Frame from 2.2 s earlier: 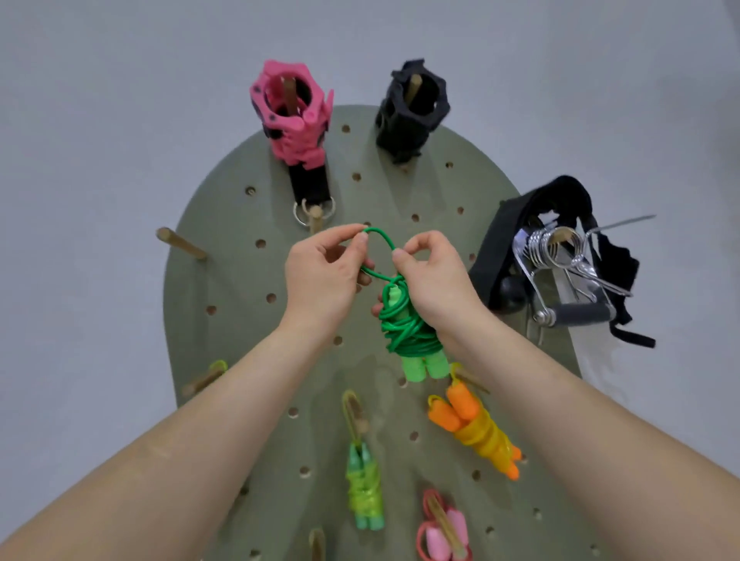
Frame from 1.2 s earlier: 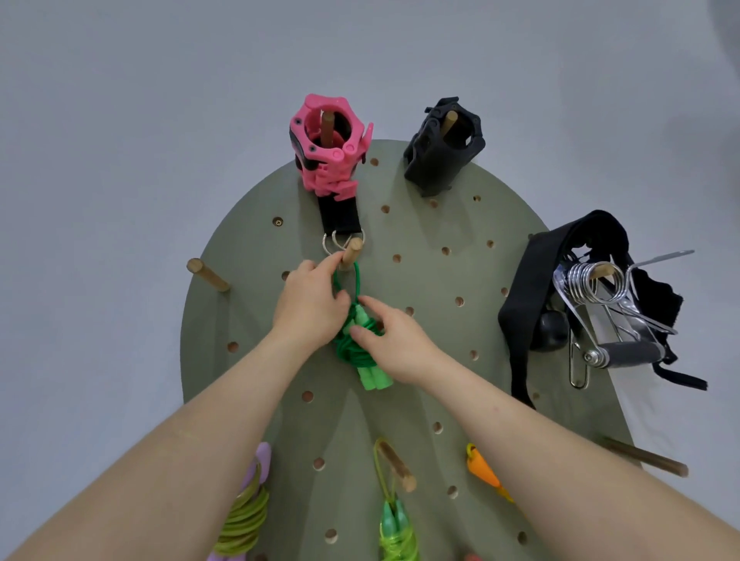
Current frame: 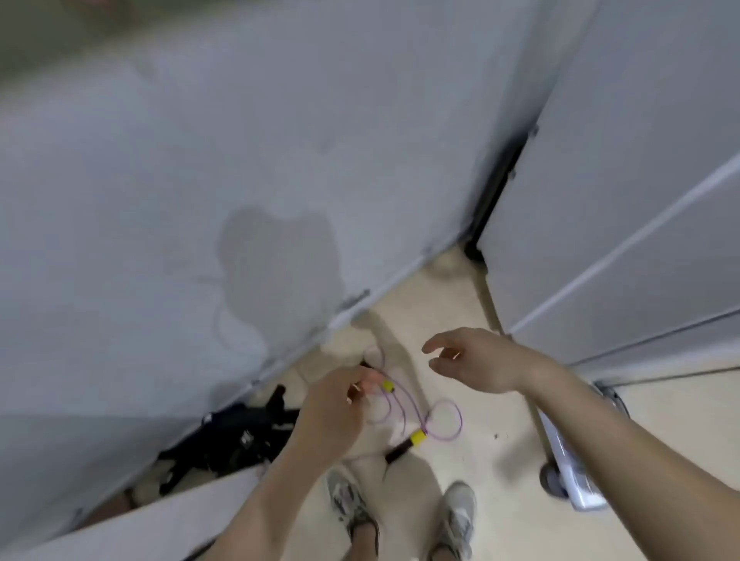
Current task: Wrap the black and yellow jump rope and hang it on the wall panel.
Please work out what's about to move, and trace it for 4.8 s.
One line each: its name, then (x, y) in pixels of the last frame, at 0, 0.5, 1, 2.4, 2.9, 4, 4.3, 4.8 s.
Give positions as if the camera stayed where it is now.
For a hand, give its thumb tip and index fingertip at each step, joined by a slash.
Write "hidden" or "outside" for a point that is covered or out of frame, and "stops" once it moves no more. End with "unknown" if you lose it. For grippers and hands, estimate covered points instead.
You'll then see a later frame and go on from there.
black and yellow jump rope with pink cord: (405, 416) (405, 416) (393, 404) (514, 310) outside outside outside outside
left hand: (356, 395)/(386, 385) (395, 461)/(393, 446) (376, 441)/(377, 440) unknown
right hand: (429, 363)/(420, 351) (432, 455)/(410, 436) (430, 439)/(430, 430) unknown

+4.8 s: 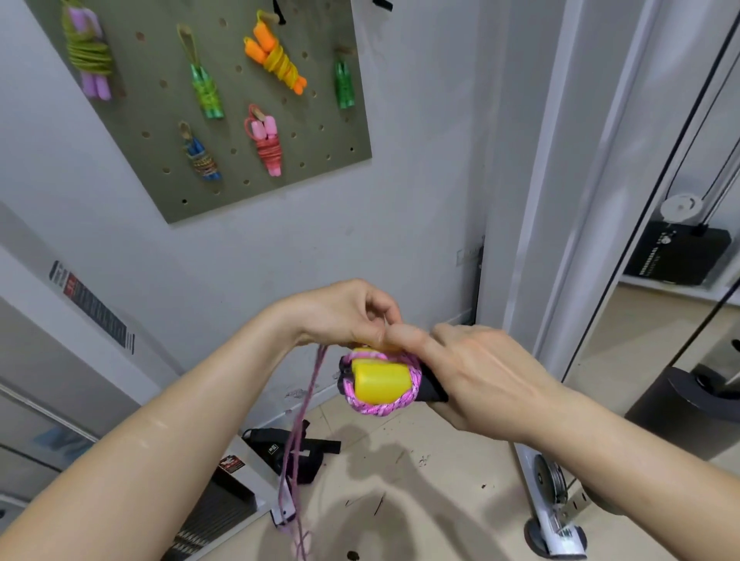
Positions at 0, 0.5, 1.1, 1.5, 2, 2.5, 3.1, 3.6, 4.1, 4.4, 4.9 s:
black and yellow jump rope with pink cord: (405, 379) (417, 301) (394, 348) (368, 377) (364, 375) (405, 303) (388, 369) (366, 358) (378, 296) (372, 309) (368, 379)
left hand: (402, 349)/(396, 342) (378, 336)/(382, 329) (331, 391)/(357, 384) (372, 339)/(373, 350) (364, 338)/(361, 354) (380, 364)/(382, 354) (354, 360)/(355, 359) (350, 331)/(355, 346) (368, 333)/(377, 338) (369, 345)/(351, 357) (375, 354)/(359, 356)
right hand: (424, 388)/(386, 323) (421, 324)/(399, 285) (425, 347)/(412, 338) (371, 421)/(392, 379) (388, 398)/(360, 356) (410, 326)/(402, 319) (427, 378)/(422, 368) (390, 365)/(383, 341) (386, 318)/(393, 315) (384, 333)/(398, 309) (376, 386)/(385, 352)

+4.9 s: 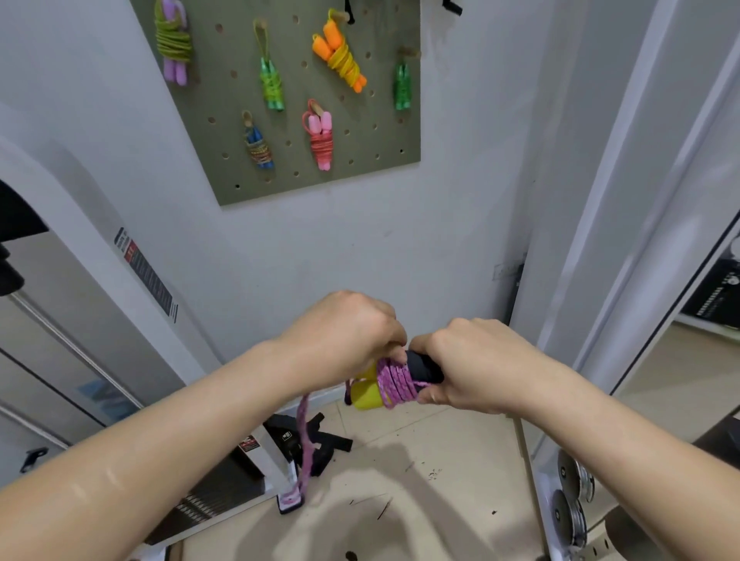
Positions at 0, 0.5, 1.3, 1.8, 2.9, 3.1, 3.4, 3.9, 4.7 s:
black and yellow jump rope with pink cord: (398, 378) (403, 341) (401, 348) (384, 416) (414, 369) (421, 368) (419, 398) (446, 386) (402, 359)
left hand: (408, 353)/(390, 354) (350, 336)/(352, 342) (381, 365)/(372, 360) (399, 360)/(396, 356) (396, 345)/(402, 333) (404, 343)/(419, 341) (437, 358)/(418, 365) (366, 339)/(368, 354) (424, 403)/(421, 415)
right hand: (405, 386)/(418, 353) (440, 287)/(477, 340) (411, 301)/(439, 317) (382, 320)/(418, 357) (426, 307)/(471, 326) (435, 301)/(473, 325) (378, 384)/(407, 333) (432, 326)/(417, 340) (415, 335)/(421, 338)

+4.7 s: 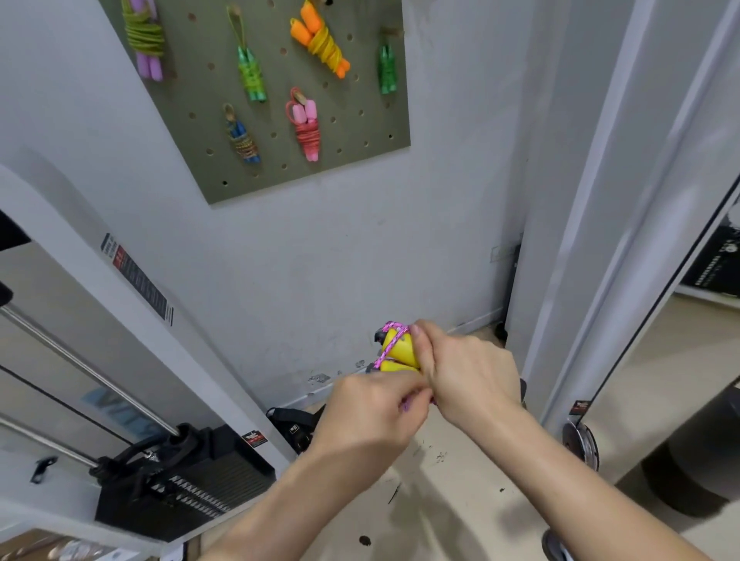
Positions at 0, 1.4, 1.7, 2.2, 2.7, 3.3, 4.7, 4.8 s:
black and yellow jump rope with pink cord: (400, 350) (406, 353) (404, 355) (399, 361) (392, 377) (382, 388) (395, 375) (381, 384)
left hand: (425, 393)/(422, 406) (392, 371)/(388, 340) (374, 388)/(383, 358) (375, 368)/(376, 360) (370, 377)/(357, 369) (353, 395)/(355, 393) (351, 376)/(361, 378) (338, 357)/(349, 355)
right hand: (413, 326)/(419, 328) (370, 371)/(398, 330) (372, 371)/(400, 332) (367, 374)/(394, 337) (372, 382)/(394, 353) (360, 395)/(388, 363) (382, 382)/(386, 338) (374, 405)/(373, 348)

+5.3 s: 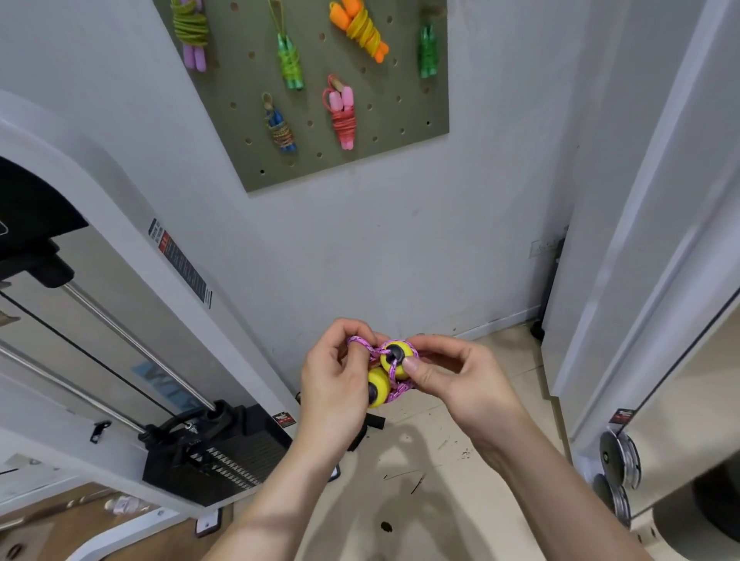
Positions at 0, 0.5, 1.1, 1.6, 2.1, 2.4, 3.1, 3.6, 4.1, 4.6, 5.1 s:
black and yellow jump rope with pink cord: (393, 375) (426, 378) (421, 307) (365, 216) (318, 97) (275, 32) outside outside outside outside outside
left hand: (358, 341)/(377, 343) (388, 307)/(402, 292) (382, 249)/(381, 224) (339, 157)/(335, 169) (283, 22)/(282, 42) outside outside outside outside outside outside
right hand: (394, 362)/(397, 348) (397, 339)/(403, 335) (405, 282)/(402, 275) (336, 161)/(338, 173) (280, 44)/(274, 51) outside outside outside outside outside outside

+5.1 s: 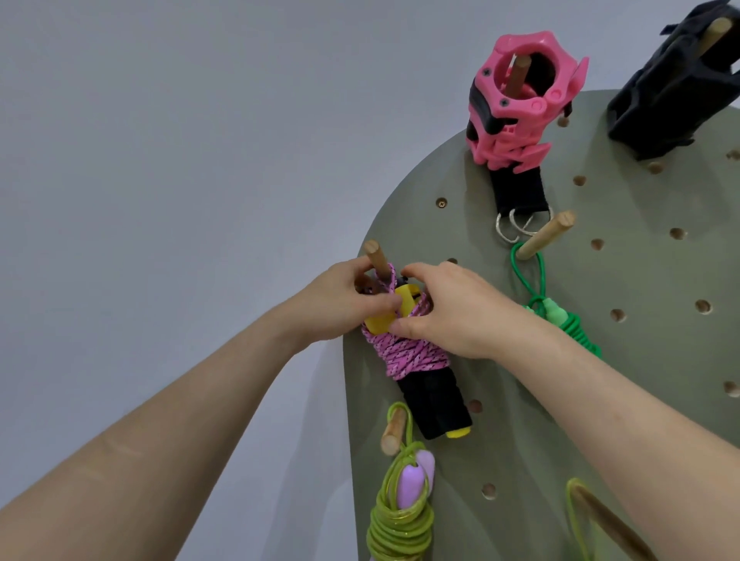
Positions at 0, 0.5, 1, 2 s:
bright green jump rope: (568, 327) (568, 327) (568, 327) (557, 352)
black and yellow jump rope with pink cord: (413, 353) (419, 345) (429, 352) (423, 342)
left hand: (402, 294)/(405, 276) (398, 311)/(398, 288) (419, 301)/(413, 272) (534, 387)/(514, 313)
right hand: (382, 321)/(396, 271) (413, 371)/(423, 286) (520, 340)/(511, 313) (571, 332)/(556, 306)

